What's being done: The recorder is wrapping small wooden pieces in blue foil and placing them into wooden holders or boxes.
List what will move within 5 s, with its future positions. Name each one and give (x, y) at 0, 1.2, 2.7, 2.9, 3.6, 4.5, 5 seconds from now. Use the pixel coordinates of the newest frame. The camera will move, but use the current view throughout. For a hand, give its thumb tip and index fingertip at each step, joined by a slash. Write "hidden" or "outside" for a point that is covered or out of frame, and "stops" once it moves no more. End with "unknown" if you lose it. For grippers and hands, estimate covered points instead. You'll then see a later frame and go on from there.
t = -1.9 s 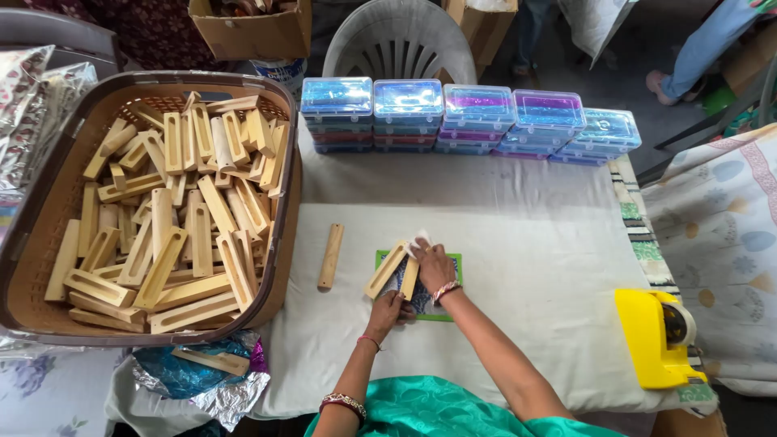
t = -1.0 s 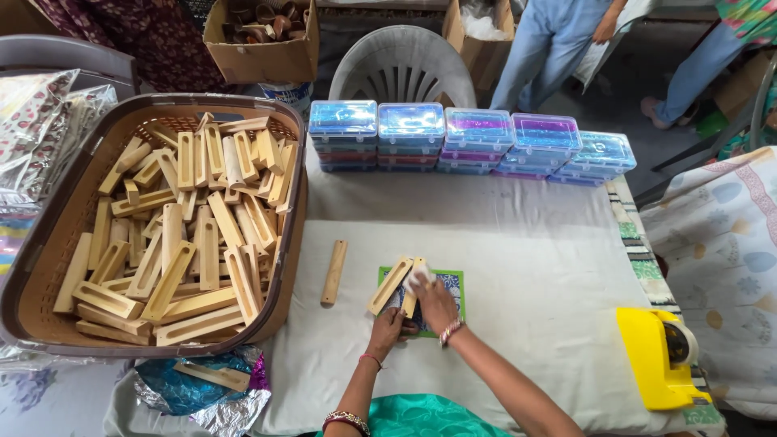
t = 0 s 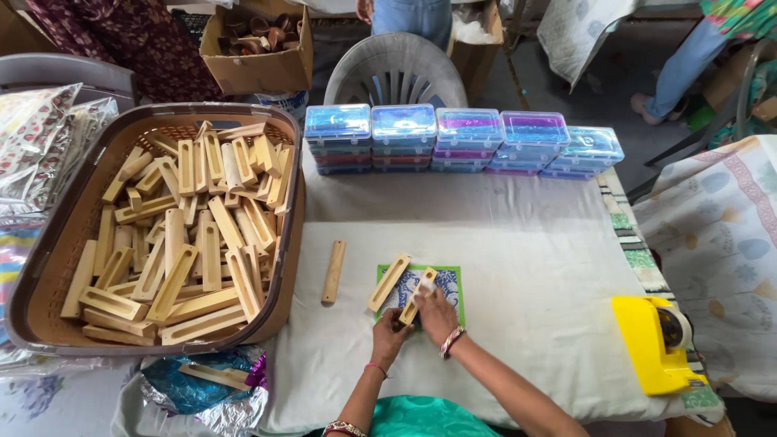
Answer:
white wiping cloth: (425, 286) (430, 280) (426, 271) (411, 294) (404, 298) (422, 270) (417, 312)
left hand: (413, 326)/(405, 314) (412, 327)/(404, 313) (400, 311)/(404, 312) (400, 311)/(405, 311) (399, 311)/(406, 315) (388, 313)/(398, 325) (388, 312)/(403, 325)
right hand: (422, 304)/(418, 301) (438, 294)/(427, 283) (433, 287)/(421, 275) (422, 316)/(406, 297) (414, 320)/(399, 305) (428, 286)/(417, 274) (426, 331)/(413, 316)

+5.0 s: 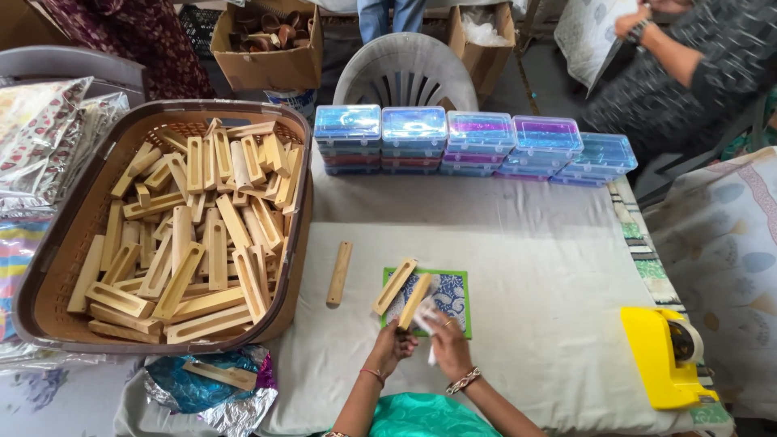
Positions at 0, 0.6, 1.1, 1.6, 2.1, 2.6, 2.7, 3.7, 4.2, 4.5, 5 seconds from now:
white wiping cloth: (425, 317) (431, 272) (451, 301) (447, 284) (434, 296) (446, 306) (437, 293) (431, 300) (449, 307) (467, 332) (547, 335)
slotted wooden holder: (414, 301) (413, 306) (416, 301) (420, 302) (425, 307) (430, 304) (428, 308) (412, 311) (424, 310) (444, 325) (546, 302)
left hand: (394, 315)/(409, 329) (397, 320)/(408, 335) (403, 318)/(400, 309) (407, 317)/(403, 310) (420, 321)/(418, 303) (431, 316)/(426, 294) (430, 315)/(427, 298) (411, 320)/(400, 296) (412, 318)/(411, 314) (434, 316)/(432, 330) (383, 318)/(371, 304)
right hand: (434, 336)/(421, 321) (438, 292)/(427, 274) (459, 320)/(452, 304) (453, 303)/(443, 287) (441, 318)/(431, 304) (451, 317)/(444, 303) (448, 316)/(440, 298) (431, 325)/(427, 301) (453, 314)/(454, 299) (461, 333)/(467, 318) (556, 331)/(568, 311)

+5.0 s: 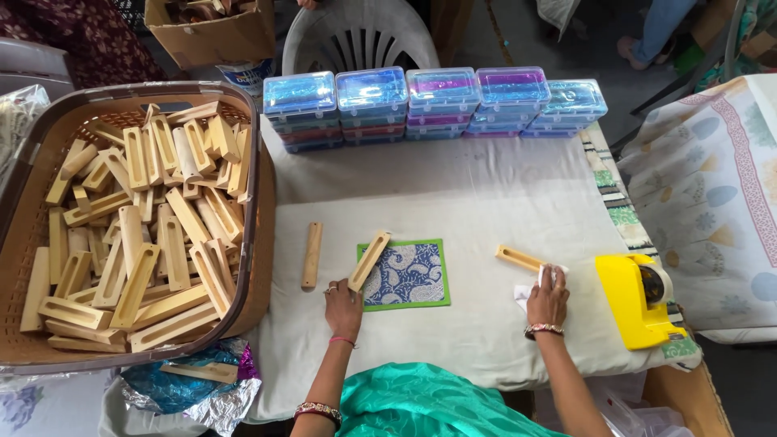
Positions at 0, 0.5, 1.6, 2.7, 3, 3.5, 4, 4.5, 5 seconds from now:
white wiping cloth: (526, 291) (459, 278) (438, 242) (410, 275) (411, 270) (418, 247) (397, 260) (383, 278) (417, 255)
slotted wooden holder: (368, 260) (412, 269) (408, 274) (413, 270) (410, 271) (398, 270) (392, 272) (397, 268) (390, 280)
left hand: (361, 294)/(348, 281) (396, 297)/(387, 280) (396, 301)/(389, 284) (393, 302)/(387, 283) (395, 299)/(386, 284) (383, 284)/(388, 289) (383, 293)/(378, 279) (375, 288)/(379, 279) (372, 291)/(378, 286)
right hand: (534, 287)/(544, 266) (463, 285)/(468, 258) (437, 263)/(432, 242) (404, 301)/(398, 288) (412, 296)/(397, 282) (423, 257)/(417, 237) (402, 284)/(386, 263) (386, 304)/(373, 281) (416, 282)/(411, 252)

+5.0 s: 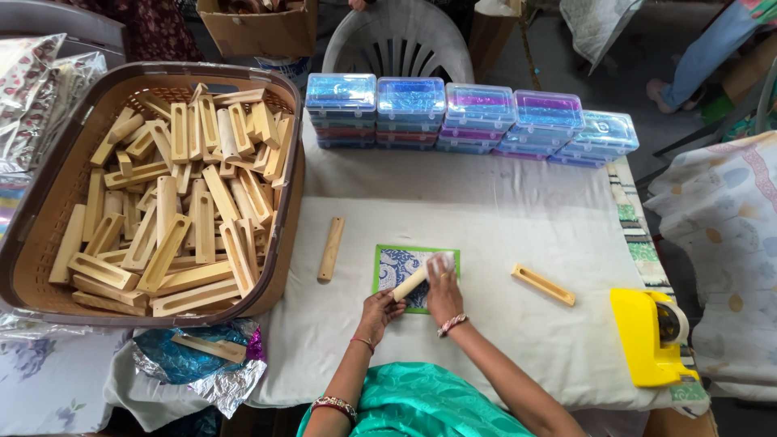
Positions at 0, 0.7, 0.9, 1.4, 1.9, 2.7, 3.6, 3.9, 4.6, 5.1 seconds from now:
white wiping cloth: (439, 262) (422, 272) (434, 280) (432, 262) (421, 266) (416, 265) (403, 313) (385, 264) (436, 279) (405, 251)
slotted wooden holder: (412, 283) (409, 274) (417, 272) (422, 272) (413, 277) (394, 274) (395, 281) (405, 276) (402, 268) (391, 283)
left hand: (390, 292)/(396, 289) (408, 279)/(410, 261) (415, 283)/(407, 258) (429, 281)/(430, 264) (417, 287)/(412, 279) (386, 275)/(377, 261) (392, 288)/(385, 282) (391, 288)/(381, 282) (399, 295)/(395, 273) (389, 303)/(382, 288)
right hand: (436, 288)/(434, 258) (417, 289)/(417, 263) (431, 284)/(435, 262) (432, 281)/(428, 260) (419, 284)/(419, 267) (421, 280)/(419, 268) (398, 289)/(391, 279) (395, 284)/(387, 266) (442, 269)/(439, 255) (403, 273)/(396, 261)

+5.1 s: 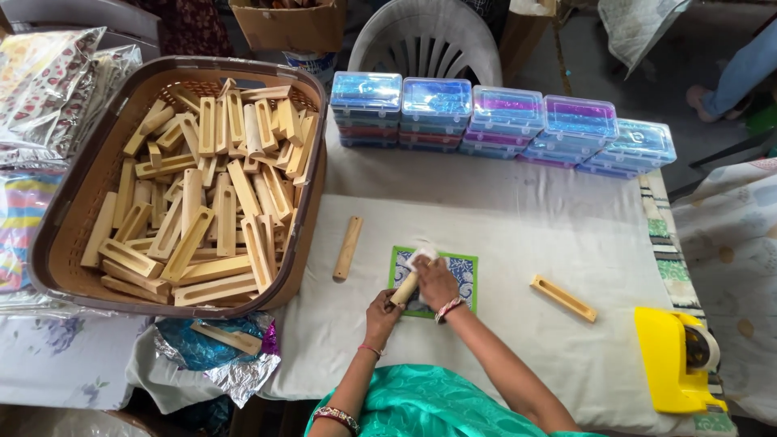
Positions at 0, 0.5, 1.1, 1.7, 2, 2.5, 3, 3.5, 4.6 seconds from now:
white wiping cloth: (422, 254) (448, 280) (456, 265) (421, 301) (414, 276) (463, 259) (422, 284) (483, 272) (490, 273)
slotted wooden holder: (407, 285) (422, 283) (426, 283) (434, 282) (435, 275) (426, 282) (435, 278) (431, 280) (380, 258)
left hand: (404, 305)/(398, 290) (404, 300)/(400, 287) (411, 301)/(403, 274) (409, 301)/(408, 279) (408, 298)/(404, 288) (414, 302)/(407, 280) (409, 304)/(407, 283) (413, 302)/(408, 284) (342, 261)/(336, 260)
right hand: (420, 276)/(413, 264) (452, 270)/(451, 256) (455, 283)/(453, 273) (424, 297)/(419, 288) (413, 307)/(400, 288) (455, 281)/(450, 261) (424, 305)/(412, 291) (486, 282)/(481, 269) (494, 291)/(491, 276)

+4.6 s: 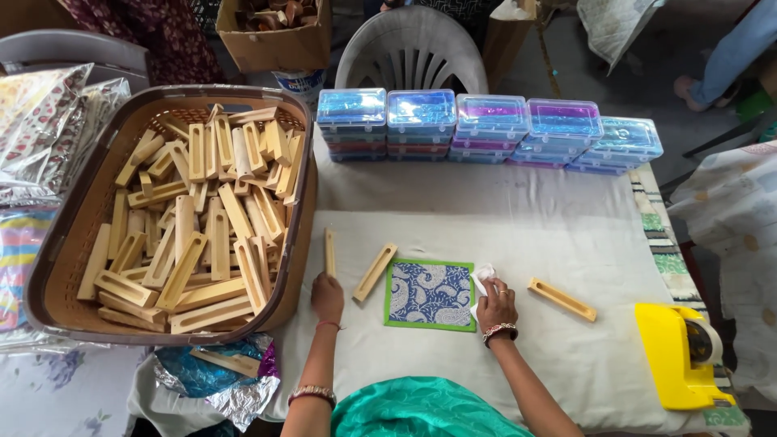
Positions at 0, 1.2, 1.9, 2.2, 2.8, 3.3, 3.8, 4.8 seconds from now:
white wiping cloth: (482, 279) (453, 275) (418, 284) (452, 259) (440, 279) (434, 286) (450, 268) (461, 273)
slotted wooden holder: (329, 254) (428, 294) (438, 278) (428, 289) stops
left hand: (334, 276)/(328, 274) (416, 313)/(413, 287) (415, 309)/(413, 292) stops
right hand: (486, 297)/(483, 282) (441, 299)/(436, 291) (424, 313)/(411, 291) (452, 283)/(446, 261) (443, 301)/(430, 291) (442, 305)/(428, 292) (440, 300)/(439, 272) (449, 297)/(443, 278)

